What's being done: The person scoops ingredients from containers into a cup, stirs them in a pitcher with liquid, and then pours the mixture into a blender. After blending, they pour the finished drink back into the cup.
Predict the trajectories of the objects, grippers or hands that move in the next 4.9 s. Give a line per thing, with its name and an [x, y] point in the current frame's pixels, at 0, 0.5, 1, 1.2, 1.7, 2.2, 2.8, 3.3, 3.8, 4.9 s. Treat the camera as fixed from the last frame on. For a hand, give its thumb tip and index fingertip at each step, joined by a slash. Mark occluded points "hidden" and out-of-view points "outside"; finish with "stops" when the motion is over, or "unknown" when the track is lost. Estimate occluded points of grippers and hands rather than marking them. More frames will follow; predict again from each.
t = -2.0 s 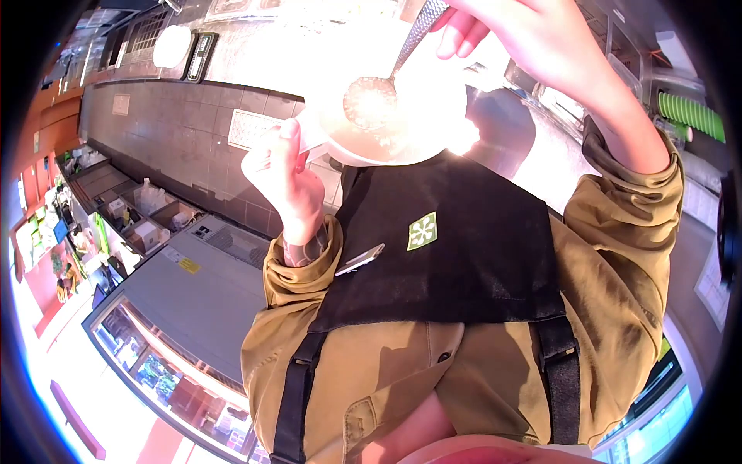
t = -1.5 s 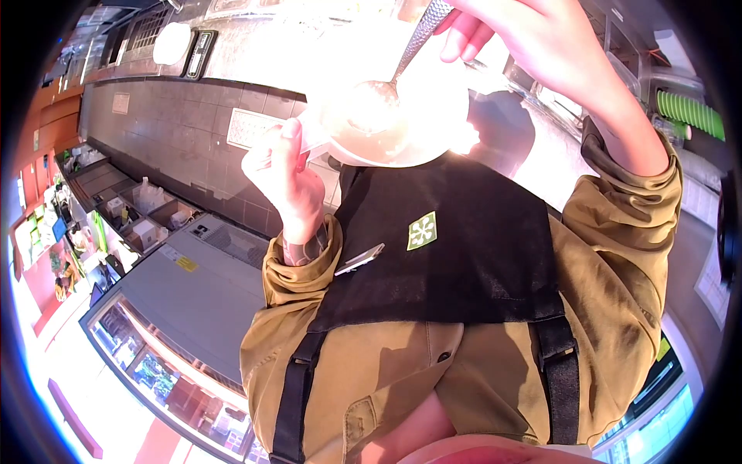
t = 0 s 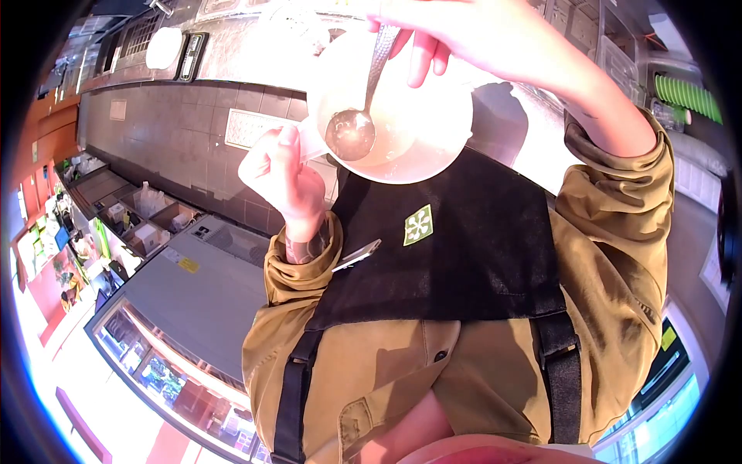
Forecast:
translucent plastic pitcher: [390, 107] [373, 90] [368, 85] [367, 86] [360, 93] [342, 97] [356, 84] [350, 93] [237, 97] outside
slotted metal ladle: [368, 102] [385, 65] [403, 39] [403, 35] [412, 30] [460, 18] [481, 25] [448, 17] hidden hidden
clear printed plastic cup: hidden hidden hidden hidden hidden hidden hidden [320, 45] [320, 45] [217, 64]
left hand: [285, 128]/[288, 170] [275, 129]/[283, 120] [275, 111]/[289, 138] [275, 108]/[289, 139] [271, 114]/[284, 151] [260, 128]/[276, 146] [277, 122]/[291, 131] [274, 127]/[287, 125] [175, 133]/[183, 135] [137, 26]/[135, 18]
right hand: [378, 10]/[387, 35] outside outside outside outside [494, 45]/[488, 31] [530, 95]/[523, 79] [552, 76]/[540, 59] [224, 95]/[226, 79] [158, 73]/[172, 28]

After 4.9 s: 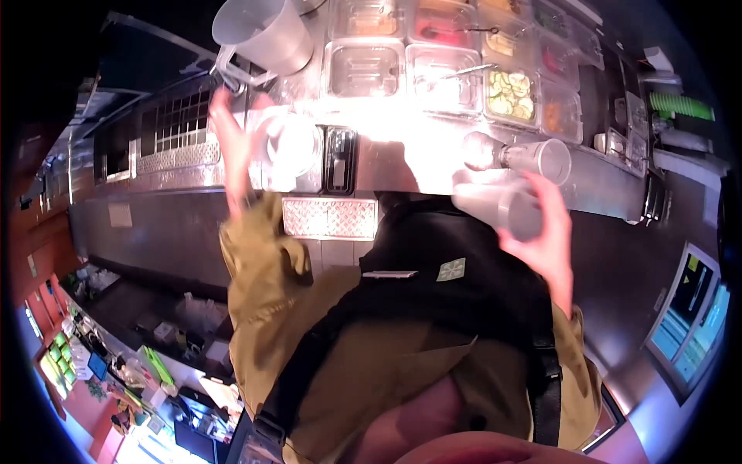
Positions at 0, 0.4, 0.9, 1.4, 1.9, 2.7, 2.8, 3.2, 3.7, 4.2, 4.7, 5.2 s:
round white pitcher lid: [288, 145] [284, 132] [238, 7] [230, 8] stops
clear printed plastic cup: [499, 200] [427, 149] [429, 152] [429, 152] [399, 125] [384, 23] [384, 16] outside outside outside outside [351, 35]
left hand: [271, 105]/[248, 88] [286, 154]/[281, 145] [260, 18]/[259, 7] [374, 122]/[376, 97] [422, 135]/[397, 98] [412, 33]/[379, 9] [409, 23]/[380, 0] outside outside outside outside [365, 30]/[341, 19]
right hand: [509, 229]/[532, 176] [425, 179]/[442, 113] [533, 16]/[533, 14] outside outside outside outside outside outside outside [366, 14]/[361, 10] [361, 20]/[360, 17]

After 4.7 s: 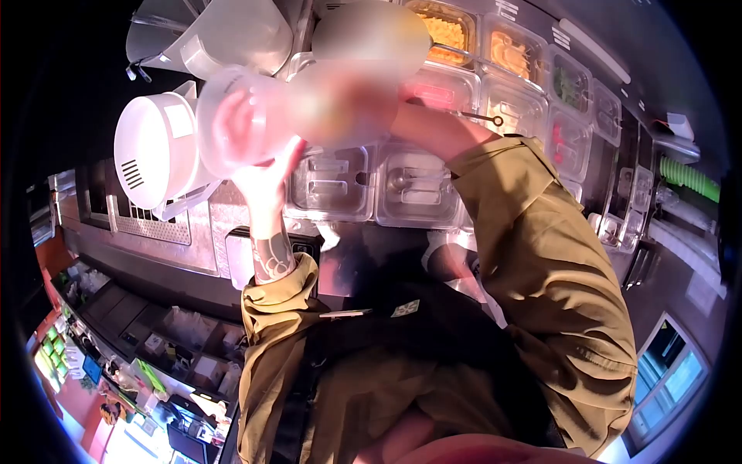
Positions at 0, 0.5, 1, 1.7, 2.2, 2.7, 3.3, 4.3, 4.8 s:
clear printed plastic cup: [264, 118] [293, 189] [302, 228] [281, 178] [283, 195] [294, 200] [349, 158] [317, 240] [311, 288]
clear square container lid: [365, 103] [357, 108] [438, 40] [435, 56] [435, 56] [435, 56] [435, 56] hidden hidden
clear square container lid: [443, 93] [443, 93] [443, 93] [424, 109] [417, 206] [418, 190] [418, 190] [416, 195] [430, 108]
dark spoon with ring handle: [461, 114] [461, 114] [461, 114] [461, 114] [461, 114] [445, 110] [480, 107] [448, 113] [448, 113]
left hand: [303, 133]/[246, 97] [305, 200]/[280, 160] [306, 225]/[289, 193] [226, 190]/[241, 163] [241, 199]/[252, 177] [272, 211]/[276, 181] [379, 171]/[344, 122] [346, 253]/[303, 220] [343, 300]/[301, 271]
right hand: [329, 100]/[324, 91] [322, 111]/[322, 106] [420, 32]/[421, 27] [425, 108]/[417, 94] [424, 166]/[418, 152] [454, 116]/[462, 117] [507, 127]/[502, 121] [412, 205]/[405, 193] [408, 176]/[406, 170]

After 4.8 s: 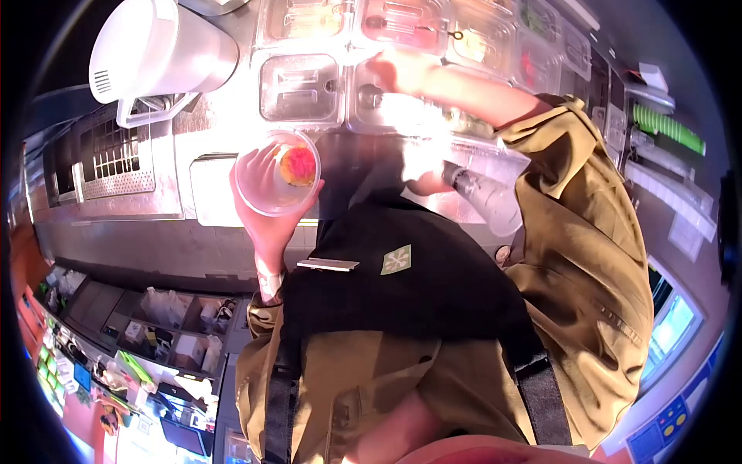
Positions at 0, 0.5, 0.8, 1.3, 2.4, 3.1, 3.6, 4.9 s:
clear printed plastic cup: [281, 172] [309, 226] [327, 225] [328, 198] [328, 198] [328, 198] [326, 195] [343, 193]
clear square container lid: [394, 93] [397, 158] [396, 167] stops
long silver spoon: [400, 99] [400, 99] [395, 91] [401, 98] [431, 96] [434, 112] [444, 107] [411, 107]
left hand: [317, 185]/[269, 149] [332, 241]/[293, 206] [342, 244]/[315, 200] [307, 185]/[295, 159] [382, 72]/[401, 46] [376, 64]/[387, 44] [330, 205]/[317, 157] [362, 196]/[345, 174]
right hand: [380, 73]/[377, 70] [369, 149]/[370, 144] [410, 92]/[408, 78] [430, 91]/[428, 83] [472, 126]/[464, 109] [472, 130]/[465, 125] [485, 132]/[478, 125] [448, 110]/[442, 106]

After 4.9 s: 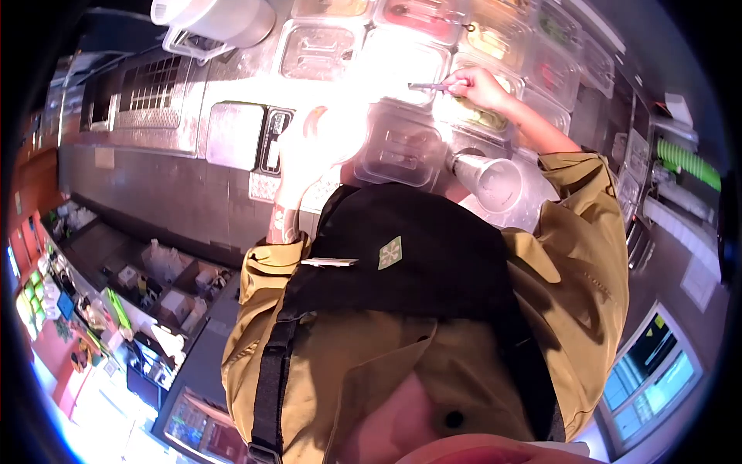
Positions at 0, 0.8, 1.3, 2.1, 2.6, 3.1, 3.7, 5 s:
clear printed plastic cup: [330, 133] [303, 173] [281, 184] [137, 231] [80, 244] [42, 194] hidden hidden
clear printed plastic cup: [489, 180] [489, 180] [493, 183] [114, 211] [58, 196] [47, 170] hidden hidden
clear square container lid: [402, 147] [390, 89] [397, 82] hidden hidden hidden hidden hidden
left hand: [345, 134]/[332, 110] [327, 174]/[298, 153] [313, 191]/[297, 173] [141, 237]/[133, 228] [76, 239]/[77, 246] [40, 192]/[40, 192] unknown
right hand: [451, 87]/[446, 83] [396, 94]/[385, 79] [484, 209]/[509, 172] [130, 219]/[128, 193] [66, 200]/[63, 188] [53, 174]/[54, 164] [42, 130]/[43, 123] unknown

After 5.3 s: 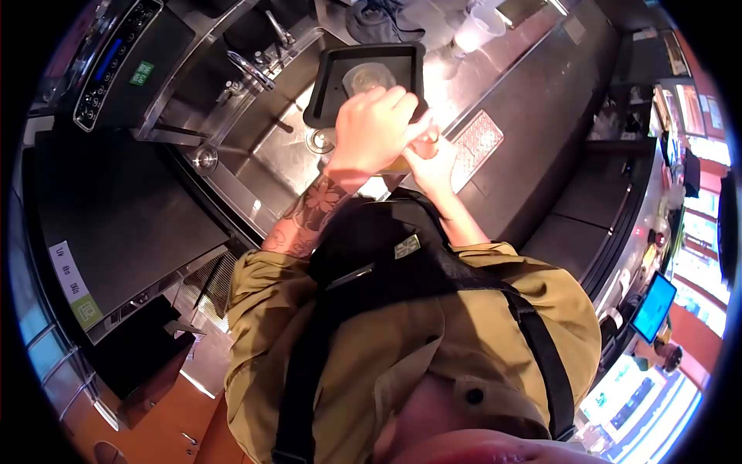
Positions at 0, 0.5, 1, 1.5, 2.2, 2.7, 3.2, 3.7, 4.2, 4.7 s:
clear printed plastic cup: hidden [440, 77] [440, 77] [488, 22] [369, 90] [366, 87] [368, 86] [371, 88] [372, 84] [366, 81]
clear blender jar: [383, 133] [407, 144] [425, 134] [533, 96] [402, 46] [379, 57] [381, 56] [381, 51] [378, 49] [388, 31]
black square blender lid: [368, 84] [295, 134] [288, 145] stops
left hand: [432, 112]/[404, 112] [253, 160]/[271, 154] [310, 125]/[310, 123] [498, 32]/[482, 9] [374, 97]/[356, 76] [371, 94]/[351, 76] [376, 95]/[352, 75] [379, 96]/[355, 77] [379, 93]/[354, 76] [376, 86]/[352, 73]
right hand: [399, 141]/[411, 134] [421, 188]/[437, 191] [447, 176]/[465, 169] [549, 135]/[562, 136] [440, 47]/[448, 32] [410, 56]/[410, 42] [412, 51]/[411, 39] [412, 44]/[407, 39] [411, 41]/[406, 37] [434, 34]/[422, 24]

